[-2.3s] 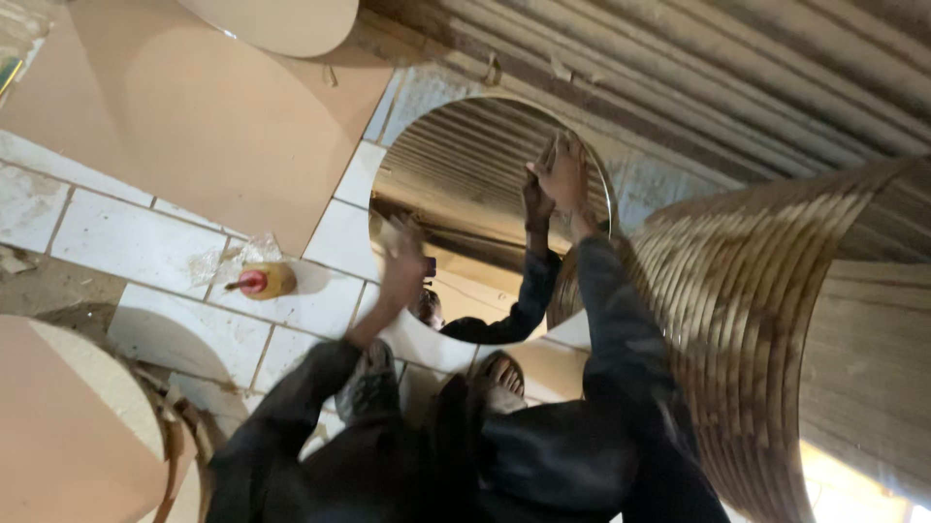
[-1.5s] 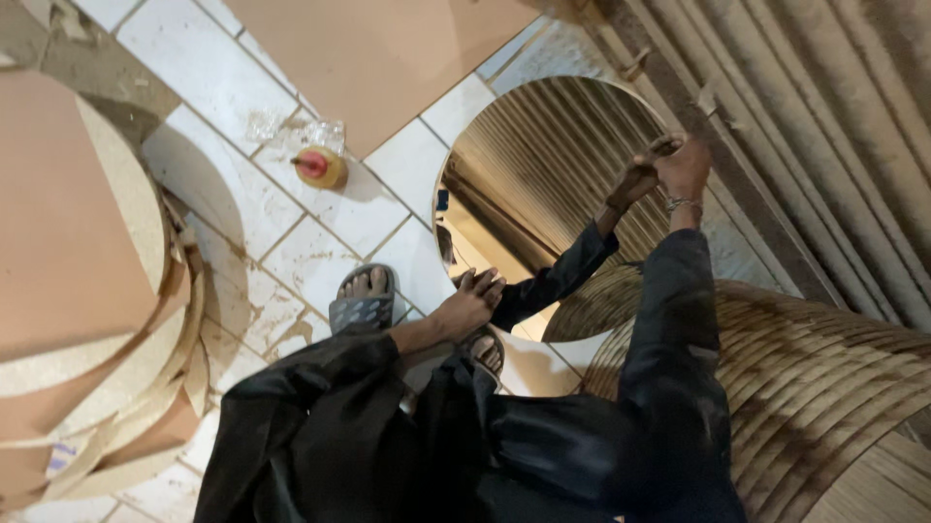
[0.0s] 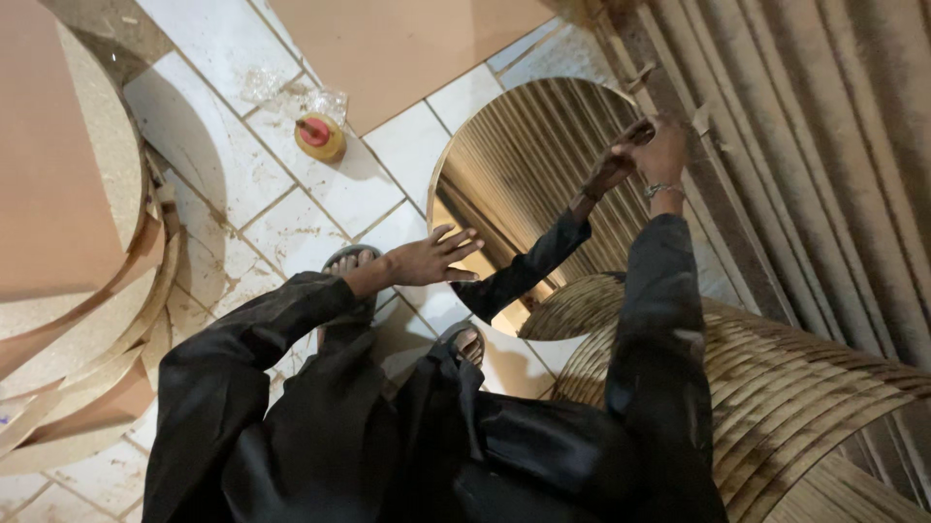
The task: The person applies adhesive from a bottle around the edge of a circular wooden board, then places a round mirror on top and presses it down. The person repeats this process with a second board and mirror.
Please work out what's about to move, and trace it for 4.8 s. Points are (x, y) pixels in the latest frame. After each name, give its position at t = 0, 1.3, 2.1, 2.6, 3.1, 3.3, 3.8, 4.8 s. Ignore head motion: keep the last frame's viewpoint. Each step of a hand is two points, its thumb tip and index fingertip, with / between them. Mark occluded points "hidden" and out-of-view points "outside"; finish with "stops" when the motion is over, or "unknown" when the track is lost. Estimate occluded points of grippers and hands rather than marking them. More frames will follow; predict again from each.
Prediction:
left hand: (451, 271)/(484, 273) (444, 246)/(477, 237) (518, 159)/(500, 63) (531, 150)/(515, 75) (530, 139)/(504, 62) (493, 158)/(455, 100) (473, 152)/(454, 120) (462, 184)/(439, 141)
right hand: (601, 142)/(642, 109) (574, 140)/(627, 76) (621, 288)/(634, 279) (612, 298)/(644, 294) (614, 300)/(645, 289) (596, 304)/(621, 300) (598, 302)/(597, 307) (573, 322)/(603, 322)

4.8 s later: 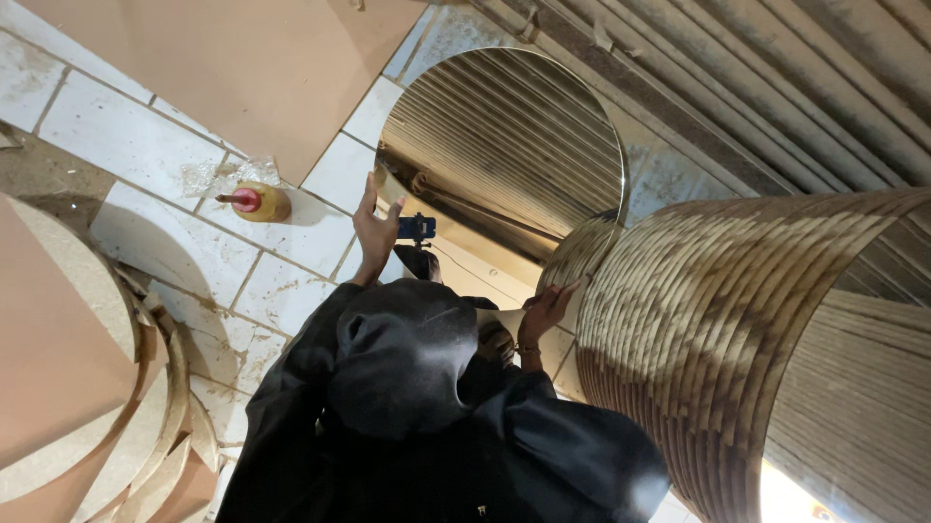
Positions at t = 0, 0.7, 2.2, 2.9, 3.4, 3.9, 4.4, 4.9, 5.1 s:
round mirror: (499, 179) (512, 182) (484, 182) (478, 181) (471, 184) (473, 190) stops
left hand: (406, 190)/(370, 161) (433, 146)/(380, 99) (465, 301)/(475, 276) (467, 309)/(478, 277) (423, 258)/(457, 252) (422, 268)/(453, 243) (426, 266)/(454, 241) (467, 293)/(485, 268) (467, 303)/(484, 268)
right hand: (563, 277)/(594, 265) (578, 250)/(597, 242) (533, 75)/(551, 60) (534, 74)/(553, 61) (511, 89)/(536, 38) (502, 85)/(525, 51) (503, 86)/(526, 63) (501, 83)/(518, 31) (502, 84)/(537, 51)

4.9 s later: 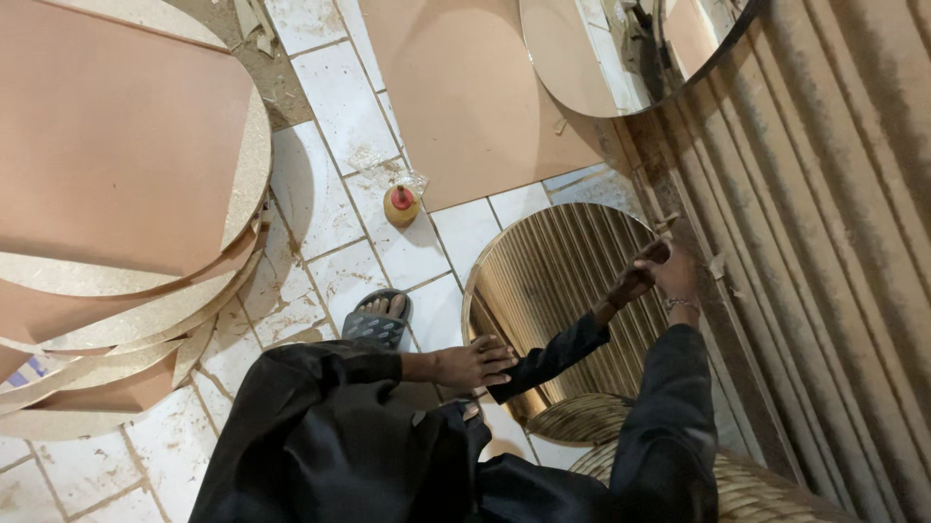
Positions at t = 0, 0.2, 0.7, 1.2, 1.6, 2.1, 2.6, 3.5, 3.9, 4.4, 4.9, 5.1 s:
round wooden board with brown square panel: (109, 142) (109, 142) (109, 142) (109, 142) (109, 142) (109, 142) (20, 171) hidden (610, 262) (587, 331) stops
left hand: (487, 390)/(518, 379) (482, 398)/(516, 379) (484, 396)/(512, 385) (561, 263)/(551, 206) (561, 257)/(548, 202) (509, 271)/(520, 245) (258, 194)/(224, 168) outside (651, 339)/(716, 330) (470, 322)/(477, 324) (455, 338)/(487, 343) (453, 345)/(493, 346)
right hand: (624, 254)/(658, 229) (623, 255)/(661, 251) (626, 256)/(662, 239) (617, 414)/(657, 435) (622, 415)/(647, 423) (610, 409)/(612, 412) (522, 260)/(508, 275) (518, 224)/(488, 201) (699, 323)/(662, 288) (623, 408)/(652, 395) (611, 400)/(664, 418) (613, 400)/(666, 420)

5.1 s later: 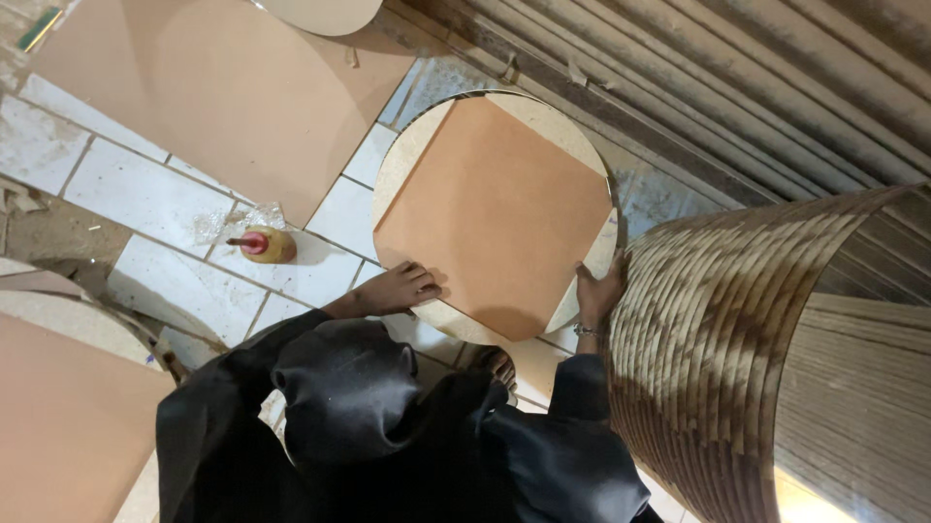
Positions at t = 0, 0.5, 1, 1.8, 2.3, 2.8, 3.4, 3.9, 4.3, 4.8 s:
yellow glue bottle with red nozzle: (268, 245) (268, 245) (268, 245) (268, 245) (268, 245) (268, 245) (275, 240) (501, 202) (574, 116) (571, 103)
left hand: (416, 315)/(446, 291) (419, 315)/(454, 294) (412, 311)/(453, 295) (441, 323)/(455, 291) (446, 323)/(459, 291) (456, 319)/(470, 282) (303, 237)/(250, 215) (491, 216)/(484, 198) (389, 304)/(386, 299) (388, 320)/(391, 310)
right hand: (575, 255)/(627, 237) (572, 244)/(631, 222) (573, 240)/(631, 225) (576, 237)/(629, 220) (577, 237)/(627, 217) (573, 234)/(612, 212) (521, 230)/(525, 233) (491, 210)/(534, 183) (547, 103)/(607, 72) (544, 75)/(609, 51)

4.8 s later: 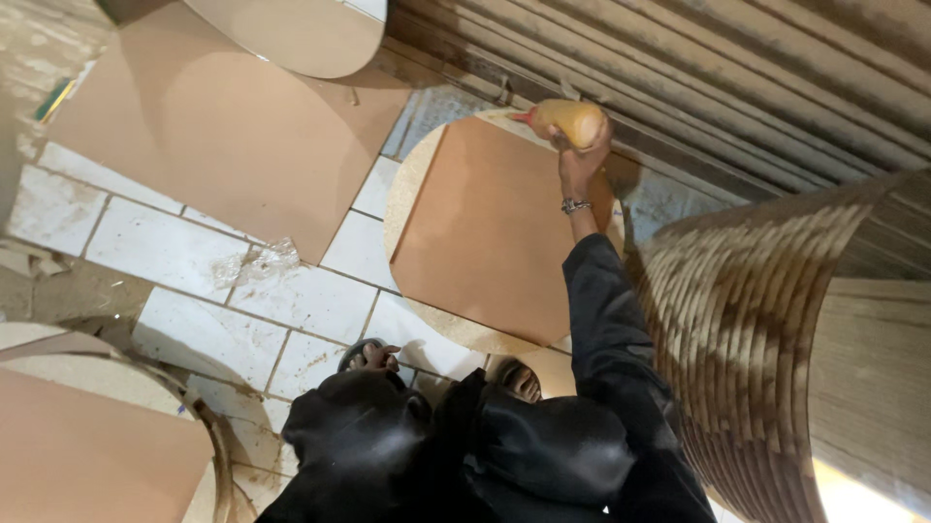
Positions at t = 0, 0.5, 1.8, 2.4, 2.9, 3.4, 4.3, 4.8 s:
yellow glue bottle with red nozzle: (567, 123) (640, 169) (625, 155) (623, 166) (502, 135) (476, 207) (568, 274) (657, 274)
left hand: (406, 348)/(408, 338) (399, 354)/(401, 346) (394, 348)/(399, 341) (398, 350)/(403, 343) (397, 350)/(402, 345) (401, 355)/(406, 348) (395, 374)/(398, 366) (391, 362)/(395, 356)
right hand: (539, 100)/(600, 71) (621, 148)/(681, 135) (607, 131)/(662, 116) (614, 153)/(652, 143) (481, 128)/(531, 93) (463, 211)/(499, 177) (578, 279)/(577, 264) (650, 264)/(691, 271)

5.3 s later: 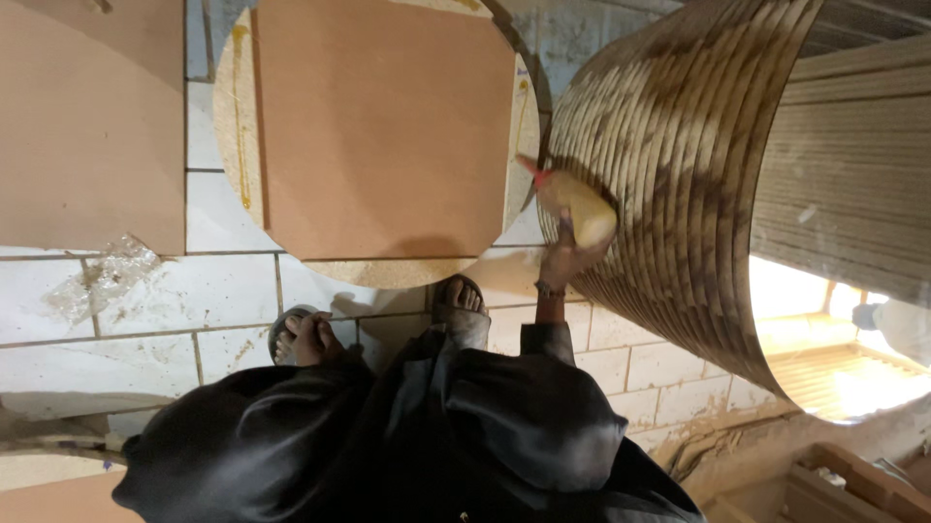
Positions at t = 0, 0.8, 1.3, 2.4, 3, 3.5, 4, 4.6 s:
yellow glue bottle with red nozzle: (576, 208) (588, 176) (538, 248) (533, 261) (497, 215) (199, 120) (70, 289) (117, 325)
left hand: (321, 314)/(326, 306) (321, 316)/(327, 305) (330, 315)/(326, 311) (330, 315)/(334, 306) (329, 304)/(336, 299) (261, 166)/(172, 128) (102, 278)/(37, 300) (136, 305)/(94, 342)
right hand: (566, 203)/(610, 199) (576, 173)/(621, 171) (522, 256)/(550, 237) (531, 267)/(550, 242) (494, 224)/(525, 194) (224, 104)/(209, 139) outside outside

